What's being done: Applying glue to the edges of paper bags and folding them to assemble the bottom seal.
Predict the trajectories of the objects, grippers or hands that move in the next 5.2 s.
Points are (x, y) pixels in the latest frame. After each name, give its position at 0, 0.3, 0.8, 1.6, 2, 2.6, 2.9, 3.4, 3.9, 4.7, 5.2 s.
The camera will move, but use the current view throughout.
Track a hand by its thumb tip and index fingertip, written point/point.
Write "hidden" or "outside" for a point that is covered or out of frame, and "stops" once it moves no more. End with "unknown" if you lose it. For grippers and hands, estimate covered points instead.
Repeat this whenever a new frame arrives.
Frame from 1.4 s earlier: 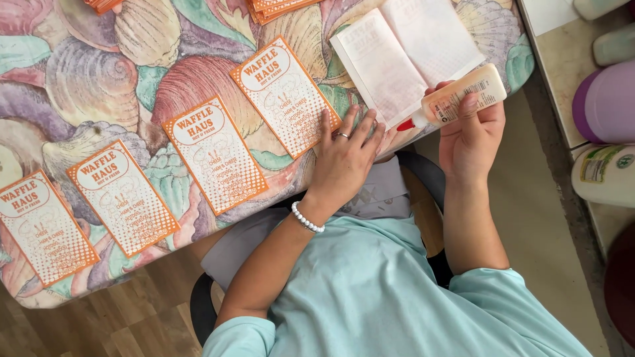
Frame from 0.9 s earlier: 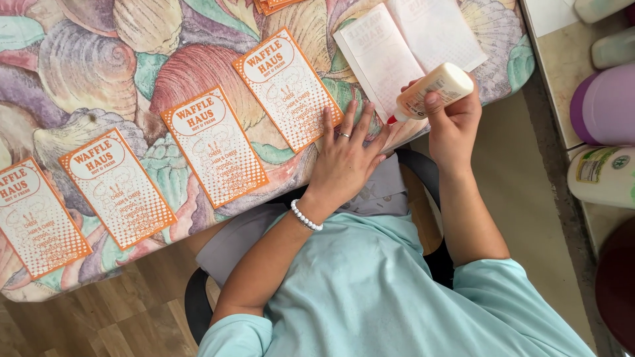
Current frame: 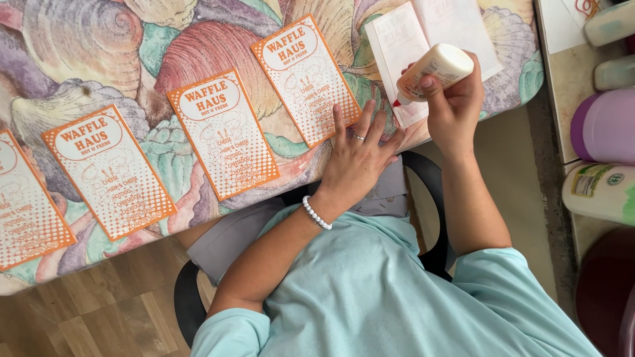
white glue bottle with red tip: (433, 74) (423, 55) (409, 30) outside outside (567, 44) (557, 38) (530, 37) (534, 42) stops
orange and white Waffle Haus paper bag: (425, 42) (425, 42) (425, 42) (425, 42) (425, 42) (439, 62) (424, 37) (410, 87) (402, 87) (413, 82) (441, 94)
left hand: (395, 158)/(402, 131) (397, 158)/(402, 130) (393, 156)/(400, 129) (383, 148)/(403, 127) (409, 149)/(406, 118) (418, 19)/outside (394, 20)/(398, 2) (353, 87)/(387, 73) (379, 129)/(380, 126) (396, 91)/(404, 57) (426, 108)/(415, 101)
right hand: (425, 76)/(440, 58) (415, 58)/(430, 37) (400, 30)/(418, 8) outside outside (561, 57)/(586, 37) (529, 49)/(562, 28) (502, 48)/(533, 33) (422, 119)/(423, 117) (400, 127)/(398, 123) (492, 118)/(529, 83)

